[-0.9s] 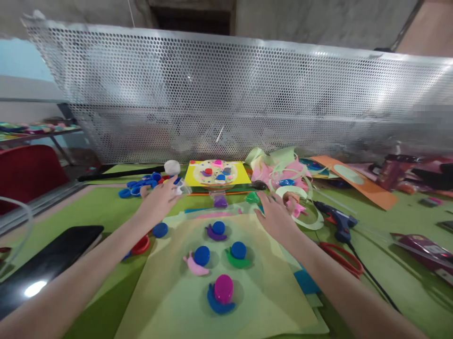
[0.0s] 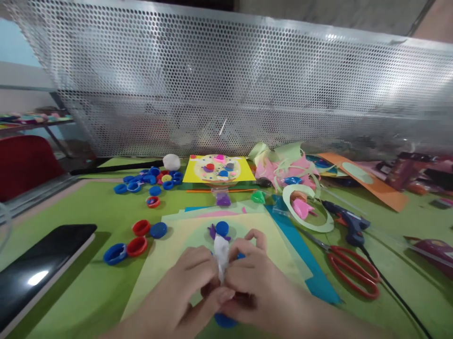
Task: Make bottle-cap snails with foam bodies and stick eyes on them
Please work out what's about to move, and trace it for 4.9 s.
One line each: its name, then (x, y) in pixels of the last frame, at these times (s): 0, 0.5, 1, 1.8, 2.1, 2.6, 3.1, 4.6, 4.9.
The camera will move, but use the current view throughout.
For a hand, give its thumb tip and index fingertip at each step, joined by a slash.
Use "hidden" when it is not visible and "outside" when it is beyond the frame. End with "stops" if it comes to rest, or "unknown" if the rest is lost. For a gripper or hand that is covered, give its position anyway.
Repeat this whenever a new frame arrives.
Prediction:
clear plastic bag of white clay: (222, 254) (224, 246) (233, 253) (230, 258) (226, 260) (229, 253) (230, 256) (231, 270) (232, 268)
left hand: (222, 287)/(213, 305) (207, 266)/(211, 286) (197, 249)/(196, 250) (205, 261)/(166, 200) (212, 259)/(177, 196) (198, 252)/(166, 196) (198, 254)/(168, 200) (214, 266)/(181, 204) (214, 265)/(179, 204)
right hand: (215, 299)/(243, 303) (234, 269)/(255, 277) (227, 274)/(229, 249) (234, 275)/(229, 262) (230, 279)/(227, 264) (226, 265)/(231, 258) (222, 270)/(229, 265) (233, 272)/(222, 262) (237, 267)/(226, 265)

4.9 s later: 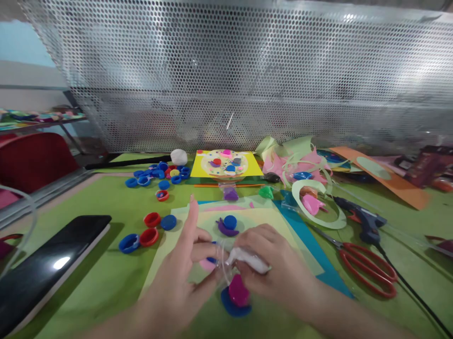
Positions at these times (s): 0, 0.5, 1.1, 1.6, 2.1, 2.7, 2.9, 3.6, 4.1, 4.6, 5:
clear plastic bag of white clay: (242, 260) (264, 216) (275, 208) stops
small piece of white clay: hidden (220, 240) (224, 252) (227, 258) (218, 240) (208, 222) (205, 227) (224, 245) (216, 246) hidden hidden
left hand: (223, 256)/(188, 196) (216, 241)/(183, 188) (229, 259)/(209, 205) (230, 263)/(207, 212) (232, 265)/(209, 207) (208, 221)/(199, 195) (207, 223)/(209, 206) (223, 244)/(225, 225) (222, 248)/(225, 230) (217, 247)/(231, 241) (218, 253)/(226, 254)
right hand: (245, 259)/(235, 256) (261, 214)/(258, 207) (232, 260)/(227, 261) (233, 261)/(229, 264) (228, 268)/(221, 264) (249, 227)/(236, 215) (245, 231)/(237, 221) (238, 247)/(231, 245) (238, 245)/(233, 244) (239, 244)/(238, 247) (239, 242)/(230, 238)

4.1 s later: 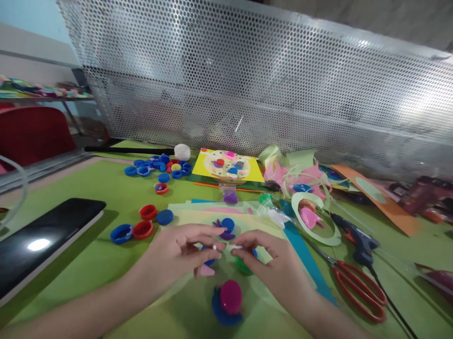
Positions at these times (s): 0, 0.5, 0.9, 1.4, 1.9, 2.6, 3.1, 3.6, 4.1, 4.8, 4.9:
small piece of white clay: (214, 248) hidden hidden hidden (232, 257) (233, 260) (231, 264) (229, 268) (229, 278) (219, 253) (216, 263)
left hand: (221, 250)/(224, 233) (216, 249)/(232, 244) (216, 255)/(224, 257) (213, 257)/(204, 274) (219, 254)/(227, 259) (206, 288)/(228, 273) (207, 273)/(225, 269) (214, 275)/(225, 279) (198, 291)/(219, 284) (219, 261)/(220, 257) (221, 268)/(218, 264)
right hand: (237, 249)/(232, 248) (238, 249)/(237, 252) (239, 246)/(229, 241) (240, 243)/(231, 241) (230, 261)/(228, 263) (223, 275)/(229, 290) (243, 241)/(238, 245) (224, 273)/(228, 284) (229, 272)/(232, 281) (260, 234)/(260, 237) (260, 234)/(259, 238)

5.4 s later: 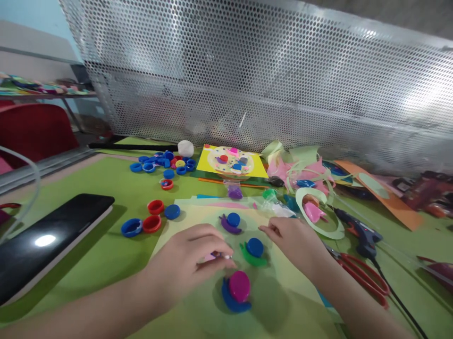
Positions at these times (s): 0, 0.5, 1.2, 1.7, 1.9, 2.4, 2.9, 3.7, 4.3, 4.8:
left hand: (231, 258)/(232, 257) (233, 260)/(239, 254) (228, 269)/(246, 245) (228, 261)/(241, 225) (229, 259)/(235, 217) (229, 257)/(241, 225) (229, 254)/(243, 228) (223, 257)/(241, 226) (217, 255)/(236, 232) (217, 256)/(236, 236)
right hand: (265, 224)/(272, 238) (250, 240)/(250, 241) (241, 261)/(238, 269) (253, 245)/(250, 252) (253, 237)/(244, 234) (253, 245)/(234, 240) (254, 246)/(236, 245) (245, 251)/(240, 257) (246, 247)/(235, 247) (236, 259)/(255, 263)

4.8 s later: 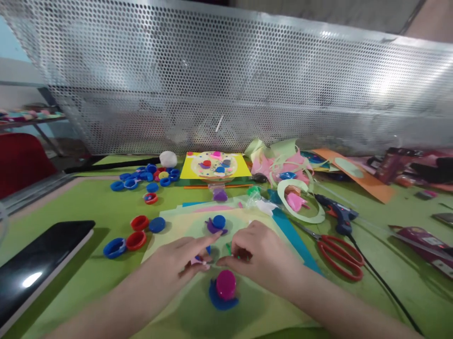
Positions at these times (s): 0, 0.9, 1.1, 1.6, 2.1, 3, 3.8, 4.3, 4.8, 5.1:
small piece of white clay: (205, 264) (209, 266) (207, 273) (208, 269) hidden hidden (213, 274) (215, 281) (211, 269) (211, 271)
left hand: (203, 261)/(220, 238) (204, 277)/(223, 250) (206, 274)/(225, 247) (205, 274)/(223, 249) (209, 276)/(219, 238) (211, 282)/(225, 240) (203, 278)/(212, 244) (222, 279)/(217, 268) (215, 268)/(215, 228) (216, 269)/(216, 231)
right hand: (221, 260)/(238, 261) (228, 244)/(232, 246) (229, 244)/(233, 247) (231, 244)/(235, 249) (233, 242)/(236, 251) (234, 244)/(236, 249) (229, 253)/(231, 256) (213, 286)/(220, 295) (230, 243)/(235, 260) (230, 244)/(234, 260)

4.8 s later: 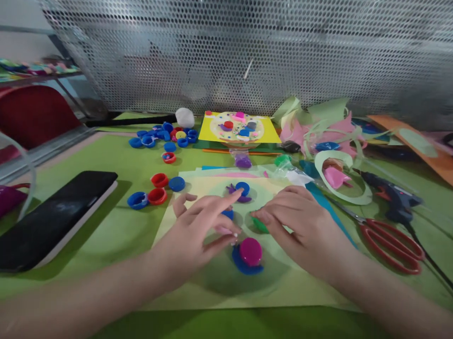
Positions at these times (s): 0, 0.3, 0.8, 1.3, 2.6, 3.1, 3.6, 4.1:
left hand: (238, 234)/(241, 194) (238, 235)/(242, 197) (238, 235)/(256, 202) (219, 244)/(252, 201) (217, 254)/(251, 209) (216, 259)/(248, 213) (211, 261)/(243, 212) (208, 253)/(238, 206)
right hand: (260, 212)/(262, 230) (260, 213)/(260, 229) (260, 213)/(265, 231) (261, 212)/(270, 232) (260, 214)/(269, 232) (265, 207)/(271, 225) (269, 193)/(270, 207) (292, 182)/(289, 173)

